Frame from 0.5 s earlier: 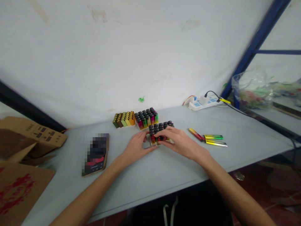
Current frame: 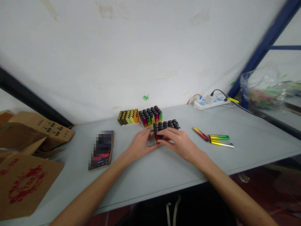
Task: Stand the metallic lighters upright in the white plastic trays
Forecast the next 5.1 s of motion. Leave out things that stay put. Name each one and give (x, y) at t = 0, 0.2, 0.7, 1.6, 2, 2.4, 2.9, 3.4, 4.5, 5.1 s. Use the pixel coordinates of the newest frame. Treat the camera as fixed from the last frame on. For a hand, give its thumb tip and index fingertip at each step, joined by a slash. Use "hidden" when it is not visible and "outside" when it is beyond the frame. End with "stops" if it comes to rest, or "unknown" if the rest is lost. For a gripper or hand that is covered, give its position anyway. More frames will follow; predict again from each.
silver-gold metallic lighter: (222, 144) (222, 144) (222, 144) (222, 143) (213, 133) (204, 127) (184, 140) (172, 136) (162, 137) (162, 137)
green-gold metallic lighter: (219, 137) (219, 137) (219, 137) (219, 137) (219, 137) (219, 137) hidden hidden hidden (202, 136)
right hand: (160, 141)/(157, 137) (159, 140)/(158, 137) (159, 140)/(158, 139) (219, 143)/(215, 133) (210, 135)/(213, 135) (202, 126)/(199, 129) (184, 141)/(184, 139) (173, 137)/(170, 135) (172, 132)/(168, 128) (203, 138)/(206, 138)

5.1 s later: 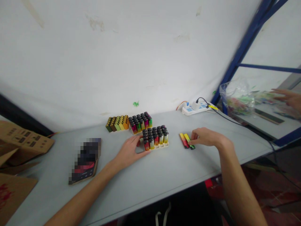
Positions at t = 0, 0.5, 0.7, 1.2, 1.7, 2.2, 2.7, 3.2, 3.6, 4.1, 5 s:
green-gold metallic lighter: (190, 141) (187, 129) (179, 136) (162, 139) (159, 141) (158, 142) stops
red-gold metallic lighter: (184, 141) (184, 141) (184, 141) (184, 141) (184, 141) (184, 141) (184, 141) (183, 140) (183, 140) (182, 140) (181, 133)
right hand: (191, 143)/(194, 143) (188, 131)/(188, 130) (177, 137)/(177, 135) (162, 138)/(160, 135) (155, 146)/(159, 141) (151, 144)/(157, 139) (154, 146)/(154, 140) (158, 144)/(156, 141) (161, 139)/(161, 135) (183, 144)/(188, 143) (184, 134)/(186, 136)

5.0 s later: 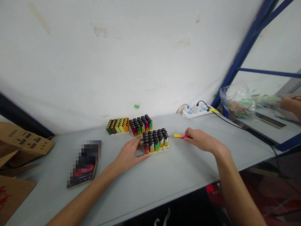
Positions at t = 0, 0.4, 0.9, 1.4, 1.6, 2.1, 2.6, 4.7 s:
red-gold metallic lighter: (182, 136) (177, 142) (167, 143) (163, 143) (163, 143) (143, 147) stops
white tray of red, silver and green lighters: (156, 141) (156, 141) (156, 141) (156, 141) (156, 141) (148, 138) (144, 135) (143, 136)
left hand: (150, 154)/(145, 140) (150, 154)/(145, 140) (150, 154)/(145, 140) (150, 154)/(145, 141) (149, 154)/(145, 140) (146, 150)/(140, 140) (140, 145)/(135, 138) unknown
right hand: (185, 138)/(187, 139) (178, 144)/(177, 143) (167, 145)/(163, 144) (163, 147)/(161, 148) (163, 145)/(161, 146) (158, 146)/(156, 125) (146, 146)/(146, 125) (146, 147)/(148, 126)

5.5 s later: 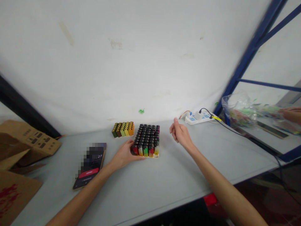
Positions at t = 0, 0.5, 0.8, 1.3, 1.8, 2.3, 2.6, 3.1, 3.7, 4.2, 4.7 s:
white tray of red, silver and green lighters: (146, 146) (146, 146) (146, 146) (146, 146) (142, 146) (139, 146) (134, 145) (132, 145) (132, 145) (133, 145) (132, 142)
white tray of magenta and green lighters: (149, 131) (149, 131) (149, 131) (149, 130) (154, 130) (155, 131) (155, 131) (154, 132) (154, 132) (154, 132) (160, 136)
magenta-gold metallic lighter: hidden hidden hidden hidden (177, 158) (177, 158) (177, 158) (177, 158) (180, 145) (186, 134) (186, 134)
green-gold metallic lighter: hidden hidden hidden hidden hidden hidden hidden (172, 138) (180, 133) (186, 129) (186, 129)
right hand: (174, 119)/(169, 133) (161, 123)/(163, 136) (158, 125)/(158, 121) (151, 131)/(152, 126) (160, 128)/(159, 122) (160, 127)/(160, 127) (162, 128)/(161, 126) (170, 138)/(167, 138) (177, 145)/(177, 143) (159, 125)/(160, 119) (152, 134)/(155, 125)

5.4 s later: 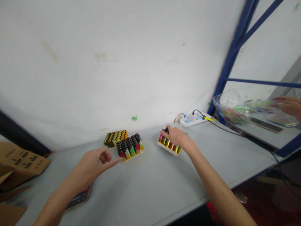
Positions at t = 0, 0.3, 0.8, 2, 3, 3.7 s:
left hand: (123, 158)/(112, 162) (161, 168)/(159, 153) (179, 150)/(171, 130) (180, 153)/(167, 129) stops
right hand: (161, 131)/(168, 131) (163, 127)/(168, 129) (169, 131)/(170, 131) (170, 130)/(167, 129) (174, 127)/(174, 133) (173, 126)/(173, 133)

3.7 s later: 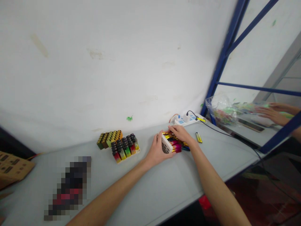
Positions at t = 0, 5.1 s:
right hand: (168, 126)/(168, 133) (148, 119)/(146, 115)

